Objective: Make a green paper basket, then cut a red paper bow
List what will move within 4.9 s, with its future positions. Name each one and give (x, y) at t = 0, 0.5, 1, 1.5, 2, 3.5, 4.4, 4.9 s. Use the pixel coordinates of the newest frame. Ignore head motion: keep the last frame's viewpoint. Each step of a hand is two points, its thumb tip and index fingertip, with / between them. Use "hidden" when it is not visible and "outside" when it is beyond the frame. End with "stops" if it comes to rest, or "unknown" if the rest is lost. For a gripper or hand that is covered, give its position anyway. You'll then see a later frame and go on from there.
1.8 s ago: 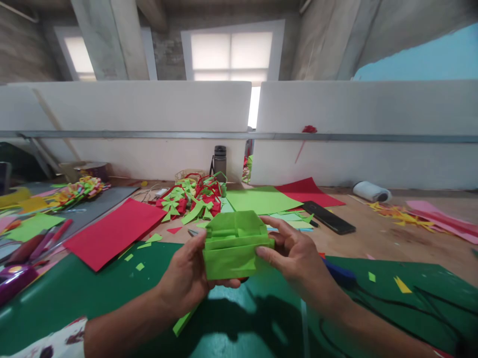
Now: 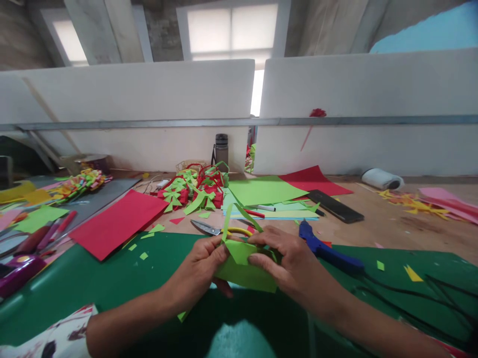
green paper basket: (246, 265) (255, 254) (248, 255) (249, 258) (256, 270) (253, 268) (254, 281) (258, 288)
left hand: (236, 246)/(249, 245) (236, 246)/(224, 238) (243, 254)/(233, 232) (244, 261)/(246, 241) (229, 252)/(240, 247) (236, 247)/(242, 253) (240, 256)/(247, 251) (238, 259)/(246, 247)
right hand: (252, 254)/(244, 249) (259, 236)/(256, 246) (257, 247)/(251, 252) (255, 251)/(254, 260) (256, 273)/(244, 235) (260, 246)/(248, 246) (250, 255)/(241, 260) (254, 258)/(236, 248)

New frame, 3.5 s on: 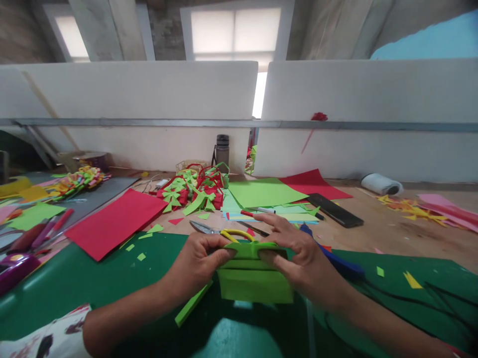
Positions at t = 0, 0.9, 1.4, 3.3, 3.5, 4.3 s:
green paper basket: (254, 272) (255, 286) (259, 294) (249, 273) (251, 274) (253, 245)
left hand: (237, 251)/(242, 257) (241, 260)/(248, 255) (238, 263)/(247, 251) (224, 247)/(239, 241) (224, 247)/(240, 239) (237, 249)/(235, 254)
right hand: (261, 251)/(249, 250) (251, 259)/(242, 264) (255, 263)/(237, 252) (258, 257)/(248, 255) (258, 257)/(251, 267) (264, 237)/(260, 246)

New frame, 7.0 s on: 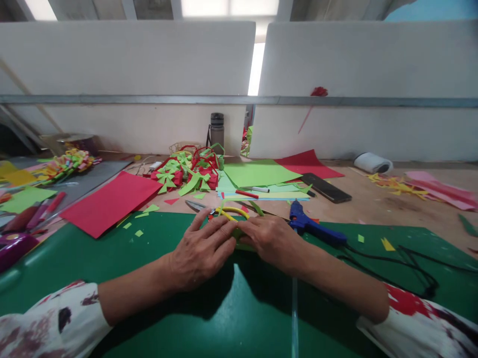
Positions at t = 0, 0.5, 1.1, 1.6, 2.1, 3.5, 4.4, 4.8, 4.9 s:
green paper basket: (242, 237) (245, 238) (244, 240) (241, 234) (242, 235) (245, 235) (249, 239) (253, 240) (254, 240)
left hand: (230, 243)/(233, 244) (232, 240)/(229, 246) (228, 241)/(225, 246) (228, 243)/(227, 247) (229, 245)/(229, 251) (235, 249)/(240, 246) (237, 236)/(248, 236) (246, 233)/(243, 236) (246, 233)/(244, 236)
right hand: (240, 235)/(238, 232) (258, 232)/(246, 231) (261, 244)/(259, 246) (259, 241)/(255, 241) (255, 244)/(243, 243) (263, 238)/(261, 245) (263, 238)/(258, 244) (261, 241)/(255, 246) (261, 241)/(256, 247)

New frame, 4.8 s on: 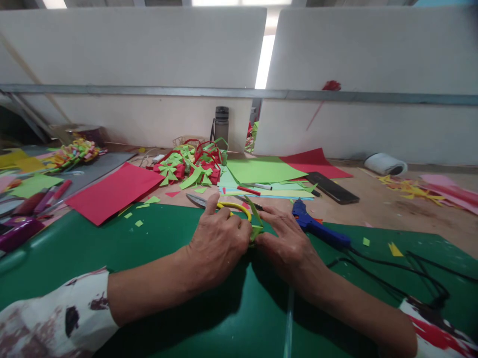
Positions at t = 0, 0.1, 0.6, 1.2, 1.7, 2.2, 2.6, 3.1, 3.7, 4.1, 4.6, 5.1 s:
green paper basket: (252, 236) (253, 236) (250, 236) (231, 237) (231, 233) (230, 234) (231, 235) (229, 236) (234, 234) stops
left hand: (245, 228)/(242, 232) (245, 228)/(243, 232) (242, 233)/(242, 235) (201, 223)/(204, 225) (208, 242)/(212, 238) (210, 234)/(208, 245) (218, 243)/(211, 251) (217, 250)/(216, 254) (220, 247)/(222, 250) (223, 245)/(225, 251) (225, 247)/(224, 253) (223, 243)/(224, 249)
right hand: (260, 238)/(253, 242) (260, 238)/(255, 244) (263, 237)/(251, 230) (263, 233)/(252, 230) (256, 235)/(251, 228) (252, 238)/(249, 234) (251, 236)/(254, 241) (249, 238)/(247, 238) (249, 232)/(249, 236) (251, 228)/(252, 237) (236, 229)/(251, 229) (242, 232)/(242, 231)

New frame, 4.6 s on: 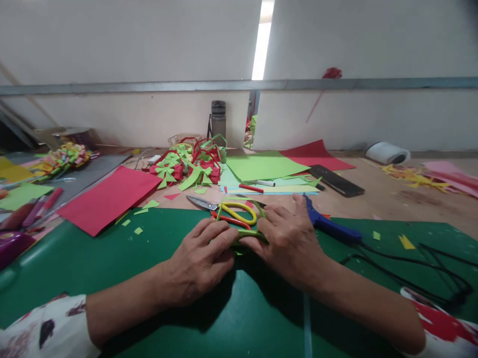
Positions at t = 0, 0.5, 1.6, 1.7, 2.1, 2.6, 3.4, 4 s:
left hand: (232, 254)/(232, 260) (230, 250)/(232, 256) (224, 230)/(228, 236) (224, 230)/(229, 237) (225, 231)/(231, 236) (223, 233)/(236, 237) (228, 246)/(242, 235) (233, 250)/(245, 242)
right hand: (242, 233)/(258, 231) (249, 236)/(249, 234) (265, 232)/(250, 224) (265, 231)/(250, 224) (260, 233)/(252, 227) (253, 240)/(249, 248) (263, 238)/(250, 231) (258, 245)/(249, 240)

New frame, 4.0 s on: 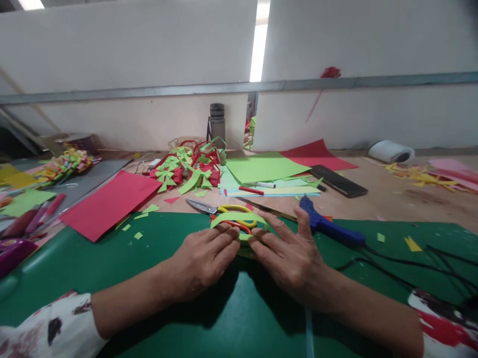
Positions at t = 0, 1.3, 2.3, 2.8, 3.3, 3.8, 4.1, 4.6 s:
green paper basket: (243, 243) (259, 227) (256, 233) (257, 235) (242, 208) (242, 209) (243, 211) (245, 213)
left hand: (232, 255)/(244, 247) (231, 214)/(234, 228) (228, 228)/(224, 225) (233, 235)/(224, 237) (221, 217)/(214, 222) (223, 217)/(216, 221) (225, 222)/(220, 225) (227, 224)/(222, 224)
right hand: (257, 250)/(248, 245) (274, 222)/(264, 217) (268, 228)/(258, 220) (268, 225)/(258, 220) (289, 206)/(282, 208) (280, 214)/(275, 219) (276, 219)/(269, 222) (273, 221)/(278, 232)

